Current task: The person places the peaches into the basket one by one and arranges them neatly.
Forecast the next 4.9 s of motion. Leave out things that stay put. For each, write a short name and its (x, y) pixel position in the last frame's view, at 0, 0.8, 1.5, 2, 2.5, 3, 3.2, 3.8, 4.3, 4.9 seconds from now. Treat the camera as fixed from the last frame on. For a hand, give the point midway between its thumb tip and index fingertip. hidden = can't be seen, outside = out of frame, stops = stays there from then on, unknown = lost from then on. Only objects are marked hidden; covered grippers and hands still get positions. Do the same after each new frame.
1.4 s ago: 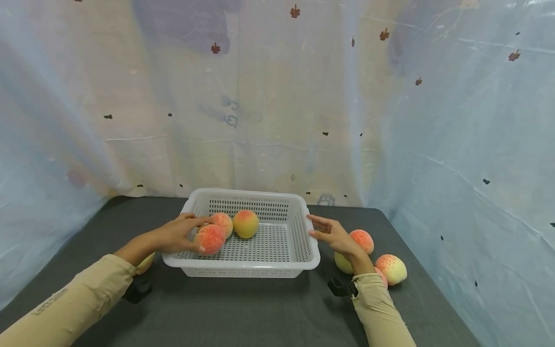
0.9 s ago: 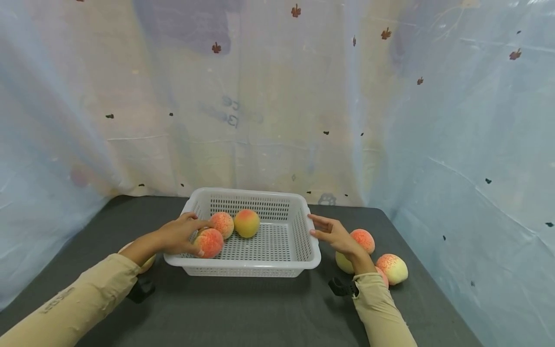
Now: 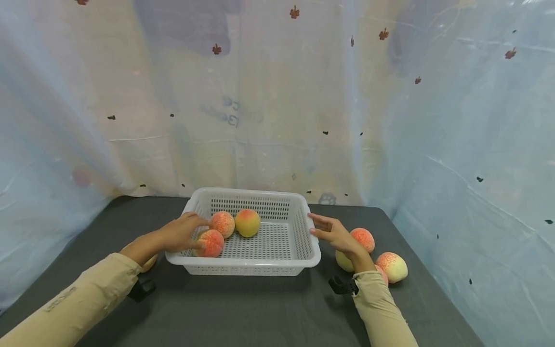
pale yellow peach with pink blush: (140, 259) (140, 259) (140, 259) (140, 259) (140, 259) (140, 259) (138, 255) (138, 256) (137, 244) (134, 232)
left hand: (206, 239) (194, 218) (164, 219) (146, 228) (134, 239) (129, 245) (130, 247) (132, 249) (130, 238) (129, 227)

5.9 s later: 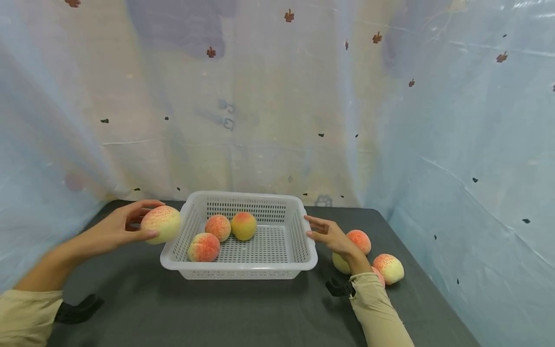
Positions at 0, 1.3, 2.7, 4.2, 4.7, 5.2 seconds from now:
pale yellow peach with pink blush: (161, 225) (222, 233) (232, 250) stops
left hand: (157, 220) (219, 230) (231, 250) (209, 209) (186, 205) (177, 209)

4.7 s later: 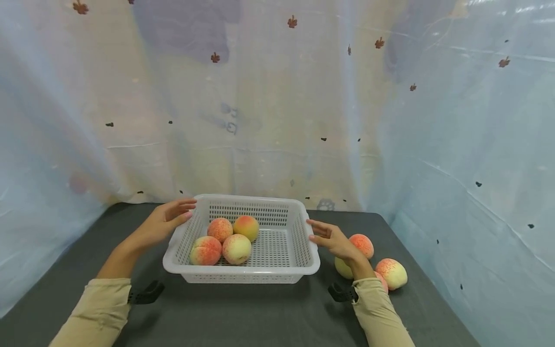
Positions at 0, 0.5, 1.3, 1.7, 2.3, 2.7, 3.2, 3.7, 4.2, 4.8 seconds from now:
left hand: (189, 208) (180, 212) (180, 219) stops
right hand: (305, 229) (305, 229) (305, 230) (306, 231) (305, 230) (312, 228) (345, 229) (377, 246) (384, 263) (385, 266)

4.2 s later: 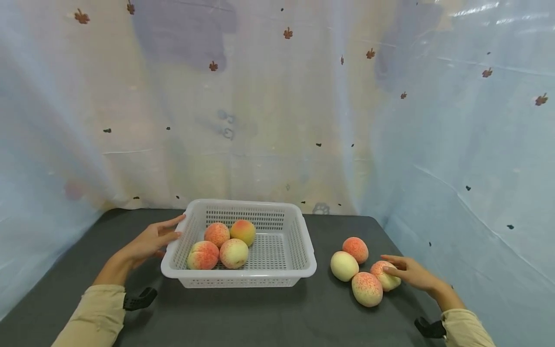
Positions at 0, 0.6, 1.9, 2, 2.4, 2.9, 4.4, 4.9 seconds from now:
red-speckled yellow peach: (386, 276) (386, 276) (382, 240) (378, 237) (368, 232) (347, 230) (289, 237) (273, 243)
right hand: (378, 264) (380, 268) (381, 236) (378, 233) (368, 229) (348, 228) (286, 234) (270, 241)

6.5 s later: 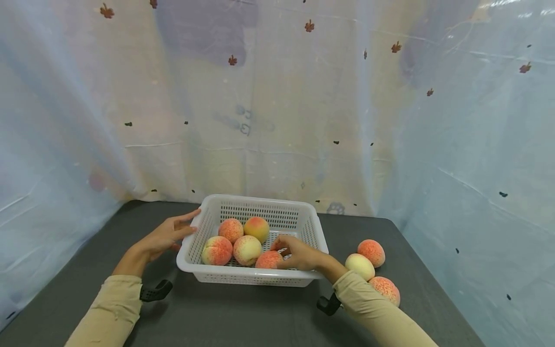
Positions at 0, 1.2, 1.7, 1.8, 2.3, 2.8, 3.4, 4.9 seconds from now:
right hand: (268, 261) (282, 234) (302, 225) (306, 223) (330, 218) (352, 221) (370, 239) (370, 249)

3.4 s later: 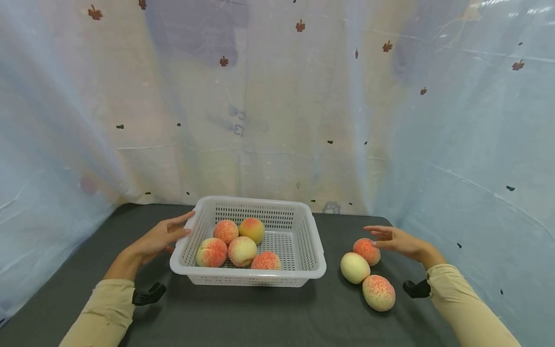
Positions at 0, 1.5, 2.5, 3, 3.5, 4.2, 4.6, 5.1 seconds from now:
orange-red peach: (366, 253) (367, 252) (367, 240) (362, 224) (345, 218) (321, 221) (309, 224) (293, 230)
right hand: (365, 238) (365, 248) (366, 235) (362, 218) (345, 213) (321, 216) (308, 219) (293, 224)

